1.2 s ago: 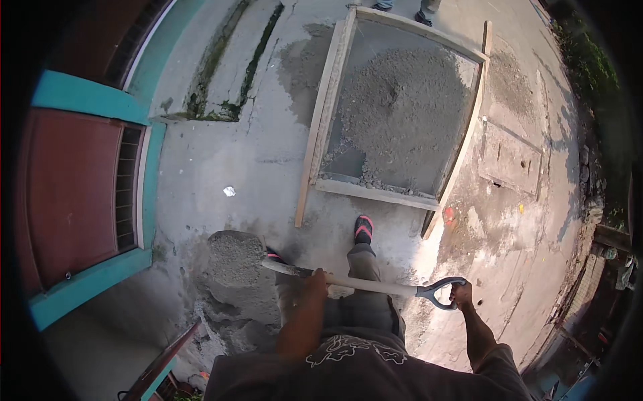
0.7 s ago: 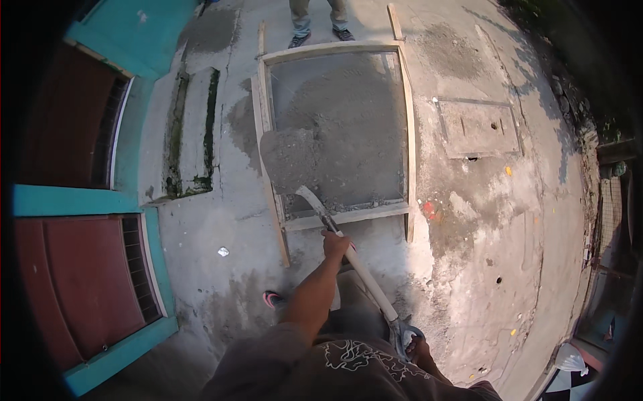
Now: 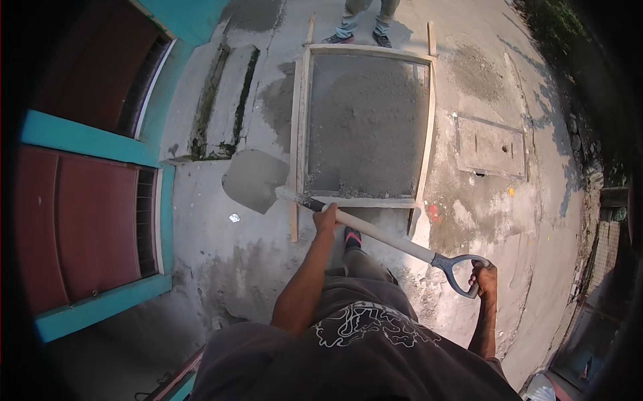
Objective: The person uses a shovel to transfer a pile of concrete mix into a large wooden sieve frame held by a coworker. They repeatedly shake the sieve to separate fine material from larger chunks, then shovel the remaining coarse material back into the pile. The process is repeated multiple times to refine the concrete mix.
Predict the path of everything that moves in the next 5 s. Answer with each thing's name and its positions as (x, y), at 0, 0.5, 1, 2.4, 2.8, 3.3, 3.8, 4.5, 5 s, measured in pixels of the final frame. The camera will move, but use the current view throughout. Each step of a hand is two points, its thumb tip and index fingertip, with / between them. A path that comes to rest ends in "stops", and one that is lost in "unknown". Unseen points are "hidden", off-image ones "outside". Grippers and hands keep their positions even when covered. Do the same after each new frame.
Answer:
shovel with wooden shaft and D-grip: (350, 221) (216, 309) outside hidden hidden hidden hidden hidden hidden
large wooden sieve frame: (366, 126) (366, 126) (366, 126) (366, 126) (366, 126) (366, 126) (362, 166) (368, 140) (380, 156)
left hand: (337, 203)/(333, 208) (220, 291)/(221, 289) outside (267, 333)/(269, 330) (300, 254)/(303, 254) (293, 225)/(279, 221) (290, 224)/(286, 221) (289, 232)/(287, 231) (293, 248)/(293, 248)
right hand: (475, 264)/(474, 264) (129, 225)/(132, 174) unknown

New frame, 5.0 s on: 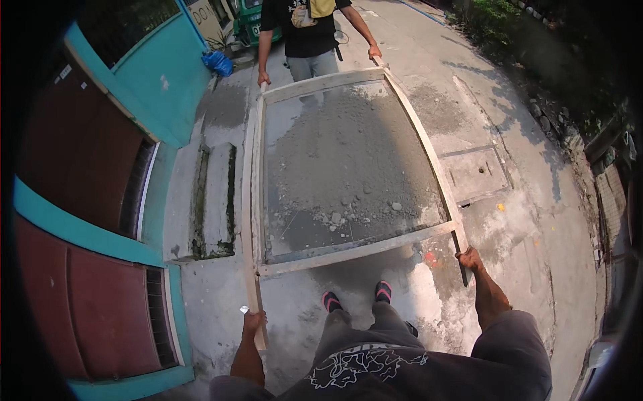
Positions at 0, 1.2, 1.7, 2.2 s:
large wooden sieve frame: (347, 165) (331, 191) (317, 138) (337, 174)
left hand: (263, 311)/(264, 312) (263, 339)/(262, 338) (217, 268)/(217, 270) (260, 337)/(260, 337)
right hand: (460, 259)/(465, 255) (456, 282)/(468, 276) (448, 196)/(457, 197) (458, 282)/(471, 277)

